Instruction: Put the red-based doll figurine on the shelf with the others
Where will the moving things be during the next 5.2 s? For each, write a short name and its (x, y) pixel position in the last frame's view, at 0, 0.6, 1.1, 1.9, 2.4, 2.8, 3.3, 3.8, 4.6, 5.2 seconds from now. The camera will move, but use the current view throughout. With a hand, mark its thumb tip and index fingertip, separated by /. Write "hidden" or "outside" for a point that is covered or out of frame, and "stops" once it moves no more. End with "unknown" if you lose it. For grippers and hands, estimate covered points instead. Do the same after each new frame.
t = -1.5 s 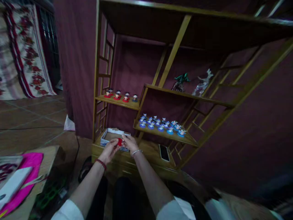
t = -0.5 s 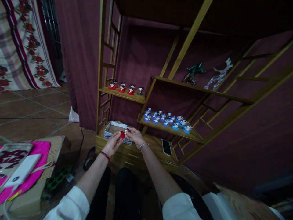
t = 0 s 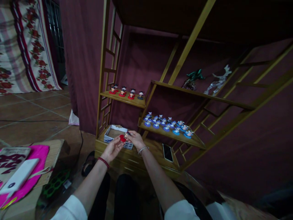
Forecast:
left hand: (121, 138)/(122, 136) (122, 139)/(123, 136) (122, 138)/(123, 137) (121, 136)/(123, 136) (120, 135)/(124, 136) (120, 135)/(123, 135) (120, 136)/(122, 136) (120, 141)/(123, 141) (121, 144)/(122, 143) (118, 141)/(121, 140)
right hand: (125, 135)/(126, 132) (125, 136)/(127, 132) (125, 136)/(126, 131) (123, 135)/(124, 130) (124, 137)/(124, 130) (124, 135)/(123, 130) (124, 136)/(123, 131) (124, 140)/(120, 133) (123, 140)/(119, 135) (123, 138)/(117, 131)

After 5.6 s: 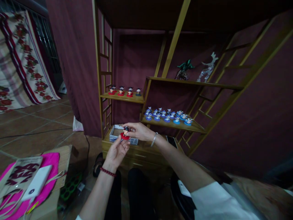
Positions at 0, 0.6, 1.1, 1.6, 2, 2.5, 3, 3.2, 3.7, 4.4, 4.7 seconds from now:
red-based doll figurine: (125, 133) (127, 137) (131, 141) (135, 147) (133, 149) (130, 151) (136, 154) (139, 154) (139, 155) (138, 154) (136, 153)
left hand: (122, 136)/(125, 135) (124, 140)/(126, 138) (127, 146)/(129, 143) (131, 152)/(133, 149) (128, 153)/(131, 151) (125, 155)/(129, 155) (132, 157)/(136, 157) (135, 157)/(138, 157) (137, 157)/(140, 156) (136, 158)/(140, 157) (134, 156)/(137, 155)
right hand: (126, 134)/(121, 128) (127, 138)/(122, 130) (131, 144)/(127, 137) (134, 151)/(129, 144) (133, 154)/(127, 138) (130, 157)/(126, 144) (136, 157)/(133, 149) (138, 156)/(135, 147) (139, 157)/(136, 149) (138, 157)/(135, 149) (135, 155)/(133, 148)

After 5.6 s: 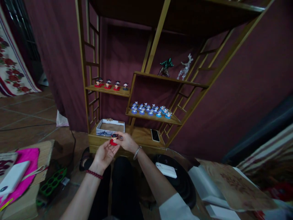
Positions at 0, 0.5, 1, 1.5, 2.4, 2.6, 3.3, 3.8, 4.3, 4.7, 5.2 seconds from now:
red-based doll figurine: (114, 140) (114, 138) (112, 138) (114, 139) (113, 137) (113, 136) (114, 135) (115, 132) (115, 129) (114, 127) (114, 126)
left hand: (111, 142)/(113, 140) (111, 140)/(113, 139) (110, 140)/(111, 138) (112, 141)/(113, 139) (111, 138)/(112, 137) (111, 138)/(113, 135) (111, 138)/(112, 134) (112, 136)/(112, 133) (112, 132)/(113, 129) (112, 130)/(113, 128) (111, 129)/(111, 127)
right hand: (114, 141)/(112, 136) (113, 140)/(110, 134) (112, 140)/(109, 134) (114, 140)/(110, 135) (113, 138)/(109, 133) (114, 137)/(110, 132) (115, 136)/(110, 130) (116, 135)/(113, 126) (114, 134)/(112, 125) (114, 129)/(113, 126) (112, 128)/(112, 125)

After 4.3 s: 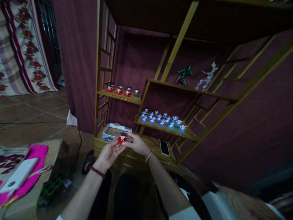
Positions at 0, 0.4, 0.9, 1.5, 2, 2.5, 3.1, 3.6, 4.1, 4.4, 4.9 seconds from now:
red-based doll figurine: (122, 138) (122, 137) (121, 135) (121, 125) (125, 114) (128, 105) (131, 99) (133, 97) stops
left hand: (119, 141)/(120, 139) (119, 139)/(120, 137) (118, 138)/(119, 135) (118, 129)/(118, 126) (122, 117)/(121, 114) (124, 112)/(124, 105) (124, 108)/(128, 100) (124, 106)/(128, 97) (125, 107)/(129, 98) (126, 106)/(130, 98) (128, 104)/(131, 97)
right hand: (121, 144)/(120, 134) (121, 139)/(121, 135) (120, 137)/(120, 134) (117, 131)/(120, 128) (122, 120)/(125, 112) (124, 110)/(128, 104) (127, 104)/(130, 100) (130, 100)/(132, 98) (131, 100)/(134, 98) (132, 99)/(134, 98) (133, 102)/(134, 97)

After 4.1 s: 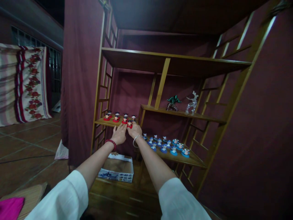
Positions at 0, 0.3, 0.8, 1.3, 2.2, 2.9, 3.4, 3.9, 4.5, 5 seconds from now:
left hand: (123, 136)/(126, 125) (124, 135)/(128, 125) (125, 133)/(128, 125) (124, 134)/(127, 125) (126, 132)/(130, 127) (128, 132)/(130, 126) (128, 130)/(130, 125) (129, 126)/(131, 124) stops
right hand: (129, 127)/(131, 125) (129, 127)/(131, 125) (130, 130)/(131, 125) (128, 133)/(130, 127) (129, 133)/(130, 128) (129, 134)/(131, 126) (129, 135)/(130, 126) (129, 134)/(131, 125) stops

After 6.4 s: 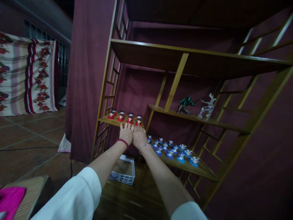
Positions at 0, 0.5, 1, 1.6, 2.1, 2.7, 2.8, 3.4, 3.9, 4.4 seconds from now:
left hand: (132, 130)/(134, 126) (130, 131)/(131, 126) (127, 122)/(124, 119) (127, 121)/(124, 121) (126, 121)/(123, 121) (126, 123)/(123, 121) (125, 125)/(123, 121) (134, 125)/(133, 123) (135, 125)/(133, 126) (135, 124)/(132, 126)

